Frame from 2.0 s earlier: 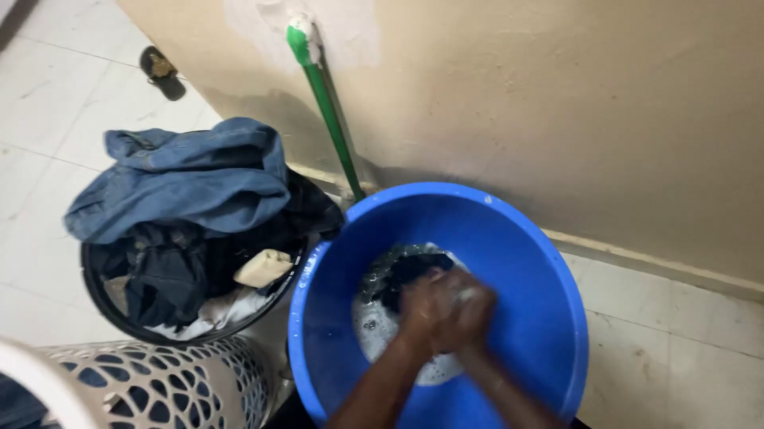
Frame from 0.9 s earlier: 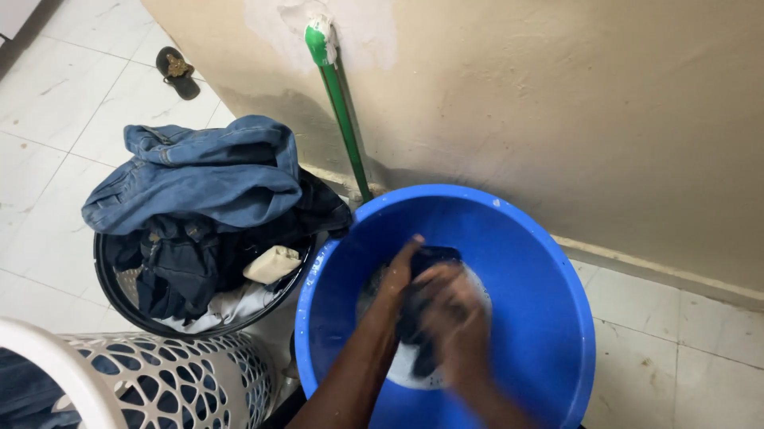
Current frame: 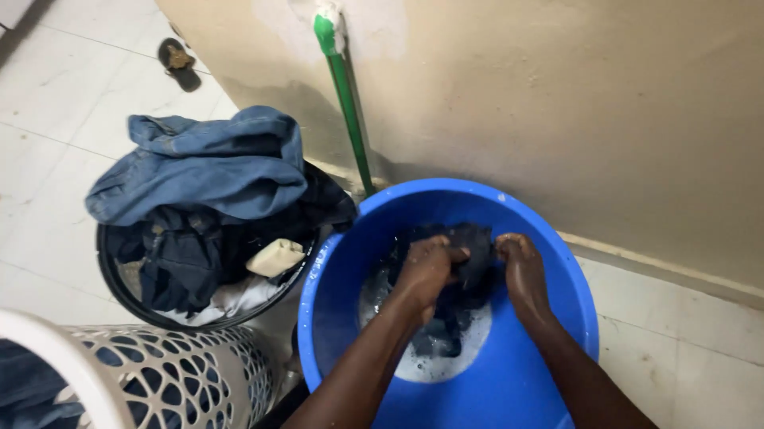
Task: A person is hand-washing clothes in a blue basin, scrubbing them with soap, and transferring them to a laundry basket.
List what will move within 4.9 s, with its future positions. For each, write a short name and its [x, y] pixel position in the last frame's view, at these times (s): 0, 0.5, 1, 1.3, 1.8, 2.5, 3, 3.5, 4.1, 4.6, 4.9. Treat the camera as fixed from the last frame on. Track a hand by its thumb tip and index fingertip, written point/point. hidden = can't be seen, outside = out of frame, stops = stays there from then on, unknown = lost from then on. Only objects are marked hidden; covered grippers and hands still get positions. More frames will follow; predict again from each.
dark wet garment: [460, 272] [478, 245] [480, 238] [446, 292] [471, 295] [472, 248] [472, 259] [454, 256] [484, 267] [489, 266] [468, 259]
left hand: [464, 251]/[460, 247] [494, 235]/[480, 226] [491, 233]/[480, 209] [495, 247]/[475, 229] [450, 267]/[454, 272] [449, 231]/[437, 222] [458, 256]/[455, 255] [472, 270]/[450, 244] [453, 209]/[465, 219] [464, 267]/[473, 258] [440, 253]/[447, 235]
right hand: [506, 242]/[496, 241] [465, 278]/[462, 282] [443, 278]/[441, 287] [468, 268]/[455, 276] [499, 260]/[498, 252] [512, 245]/[504, 221] [512, 264]/[503, 223] [475, 267]/[472, 255] [529, 232]/[518, 251] [530, 251]/[520, 233] [497, 294]/[489, 253]

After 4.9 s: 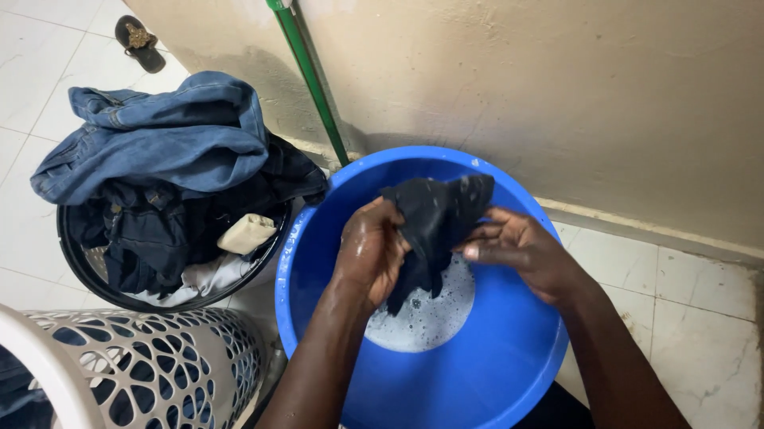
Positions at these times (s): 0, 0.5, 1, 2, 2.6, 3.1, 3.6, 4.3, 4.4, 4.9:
dark wet garment: [432, 224] [432, 208] [394, 241] [427, 250] [390, 253] [396, 253] [418, 255] [402, 263] [436, 264] [419, 248]
left hand: [404, 219]/[410, 201] [398, 206]/[397, 189] [437, 215]/[445, 233] [411, 219]/[418, 233] [432, 283]/[440, 288] [435, 250]/[445, 270] [420, 249]/[413, 255] [433, 246]/[451, 263] [420, 226]/[433, 262] [412, 222]/[416, 265]
right hand: [460, 256]/[453, 217] [444, 238]/[443, 240] [445, 223]/[457, 225] [440, 278]/[446, 265] [426, 258]/[438, 271] [442, 227]/[471, 256] [450, 255]/[450, 246] [455, 233]/[468, 270] [451, 222]/[455, 256] [426, 265]/[424, 224]

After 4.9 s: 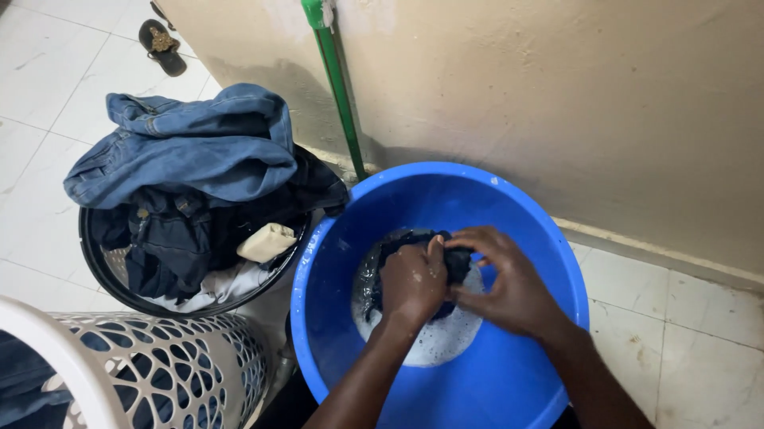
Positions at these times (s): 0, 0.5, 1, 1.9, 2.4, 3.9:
dark wet garment: [444, 262] [447, 265] [449, 281] [447, 260] [459, 255] [478, 263]
left hand: [438, 236]/[439, 280] [448, 229]/[446, 243] [448, 271]/[448, 254] [430, 221]/[399, 228] [444, 232]/[459, 252] [461, 241]/[460, 279]
right hand: [450, 280]/[449, 239] [469, 259]/[470, 222] [470, 283]/[453, 241] [492, 224]/[484, 244] [495, 218]/[496, 244] [488, 216]/[488, 234]

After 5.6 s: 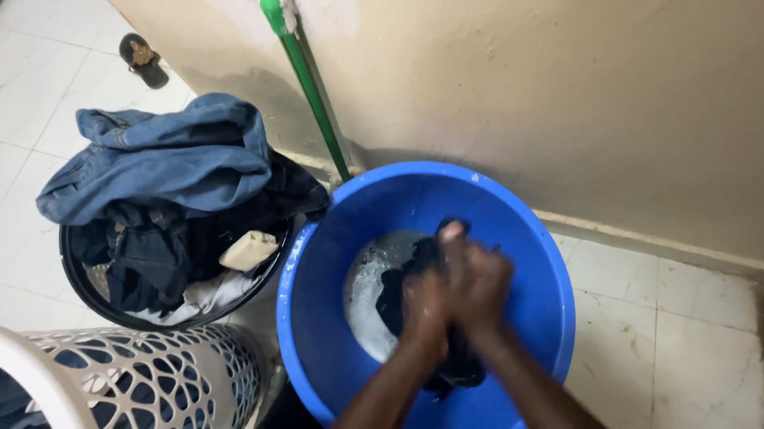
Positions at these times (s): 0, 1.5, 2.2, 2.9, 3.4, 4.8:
dark wet garment: [427, 298] [479, 247] [436, 296] [456, 301] [439, 259] [449, 253]
left hand: [443, 252]/[459, 280] [500, 250]/[470, 264] [440, 223]/[441, 267] [457, 265]/[449, 292] [436, 230]/[440, 254] [429, 240]/[426, 235]
right hand: [437, 246]/[445, 291] [524, 197]/[511, 199] [436, 249]/[451, 245] [464, 229]/[471, 265] [465, 243]/[475, 249] [490, 219]/[500, 220]

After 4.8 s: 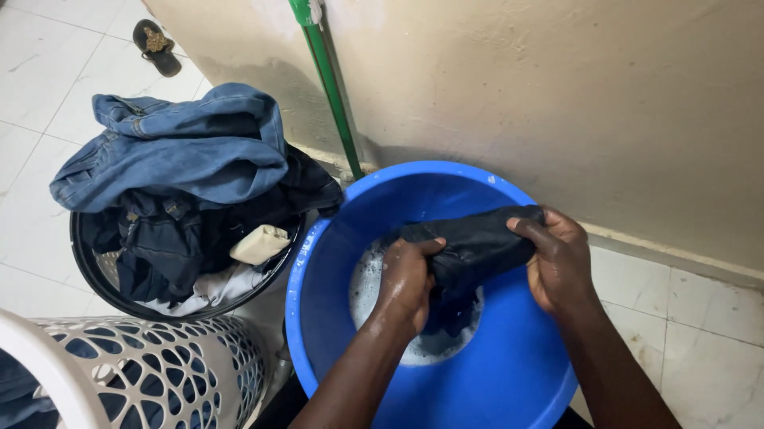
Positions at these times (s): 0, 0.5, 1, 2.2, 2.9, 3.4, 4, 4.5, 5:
dark wet garment: [466, 255] [465, 257] [459, 250] [417, 274] [469, 255] [462, 254] [447, 244] [450, 250] [463, 253]
left hand: [447, 241]/[443, 235] [443, 268]/[441, 234] [446, 258]/[439, 246] [445, 299]/[442, 307] [448, 253]/[450, 262] [449, 234]/[450, 233] [429, 225]/[432, 231] [435, 211]/[443, 227] [439, 200]/[460, 227]
right hand: [509, 222]/[519, 224] [521, 228]/[524, 192] [507, 242]/[525, 221] [449, 270]/[457, 308] [481, 227]/[490, 229] [491, 216]/[495, 211] [487, 240]/[490, 215] [472, 230]/[470, 212] [490, 217]/[490, 197]

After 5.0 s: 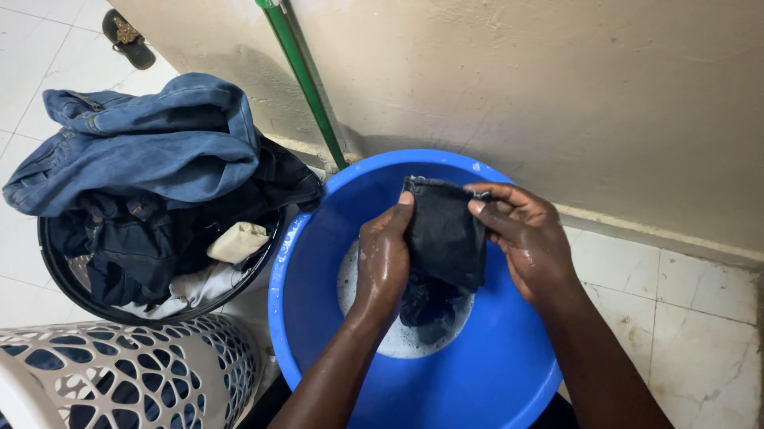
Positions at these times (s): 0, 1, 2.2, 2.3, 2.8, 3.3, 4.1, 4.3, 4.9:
dark wet garment: [442, 244] [467, 254] [440, 274] [430, 270] [410, 286] [408, 282] [425, 288] [417, 279] [421, 291]
left hand: [414, 190]/[437, 218] [450, 215]/[461, 231] [434, 246]/[427, 243] [430, 262]/[425, 252] [415, 279]/[409, 246] [413, 275]/[403, 262] [415, 265]/[422, 272] [405, 267]/[408, 261] [416, 253]/[426, 279]
right hand: [469, 207]/[470, 186] [493, 224]/[494, 212] [461, 241]/[470, 237] [441, 257]/[445, 235] [404, 264]/[419, 241] [404, 254]/[417, 226] [395, 306]/[403, 342] [386, 309]/[402, 341] [415, 291]/[420, 284]

